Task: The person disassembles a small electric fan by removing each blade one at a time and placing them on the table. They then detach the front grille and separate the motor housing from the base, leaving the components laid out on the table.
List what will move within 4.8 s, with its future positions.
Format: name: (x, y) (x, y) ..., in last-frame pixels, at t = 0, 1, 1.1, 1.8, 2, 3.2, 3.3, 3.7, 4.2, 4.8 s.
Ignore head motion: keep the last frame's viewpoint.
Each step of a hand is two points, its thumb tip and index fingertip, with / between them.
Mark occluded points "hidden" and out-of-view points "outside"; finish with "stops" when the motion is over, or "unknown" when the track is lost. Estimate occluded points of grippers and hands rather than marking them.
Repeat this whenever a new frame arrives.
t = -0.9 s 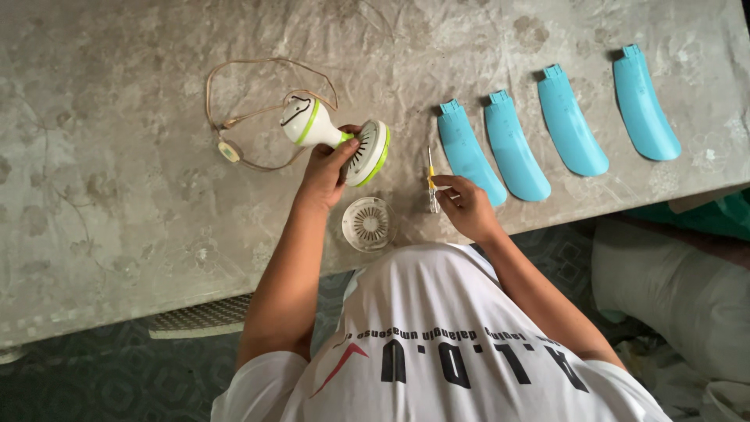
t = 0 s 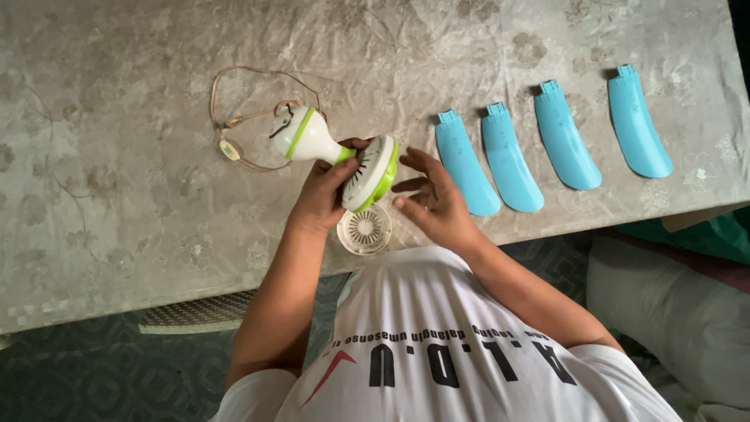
white and green fan motor body with cord: (340, 156) (396, 182) (397, 179) (381, 210) (382, 210) (419, 197) (418, 194) (423, 179) (465, 149) (452, 153)
left hand: (353, 161)/(362, 146) (393, 207)/(379, 143) (373, 190)/(365, 142) (360, 170)/(366, 165) (362, 168)/(367, 164) (379, 183)/(391, 169) (381, 182)/(390, 164) (383, 180)/(380, 153) (401, 179)/(405, 150) (410, 190)/(401, 154)
right hand: (398, 203)/(412, 151) (420, 198)/(411, 165) (423, 193)/(415, 162) (416, 186)/(404, 180) (417, 182)/(402, 183) (445, 180)/(428, 163) (429, 195)/(434, 162) (424, 206)/(444, 156) (458, 146)/(448, 135) (438, 170)/(429, 138)

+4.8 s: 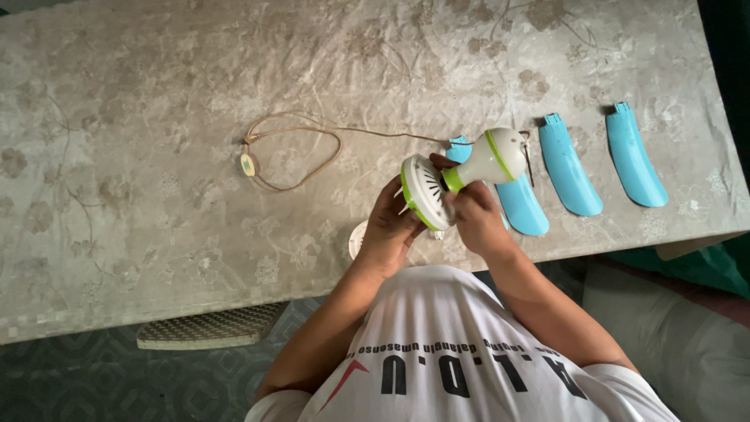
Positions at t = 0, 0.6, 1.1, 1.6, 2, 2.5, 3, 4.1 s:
white and green fan motor body with cord: (459, 177) (455, 170) (467, 139) (455, 133) (451, 148) (441, 147) (429, 131) (447, 133)
left hand: (417, 211)/(409, 176) (418, 202)/(409, 174) (383, 228)/(363, 198) (405, 207)/(380, 176) (423, 192)/(395, 149) (425, 200)/(395, 143) (421, 188)/(387, 140) (372, 254)/(360, 232)
right hand: (446, 193)/(437, 162) (449, 189)/(438, 158) (453, 166)/(449, 143) (448, 163)/(437, 136) (434, 193)/(435, 140) (433, 196)/(440, 142) (432, 187)/(430, 155) (443, 187)/(456, 143)

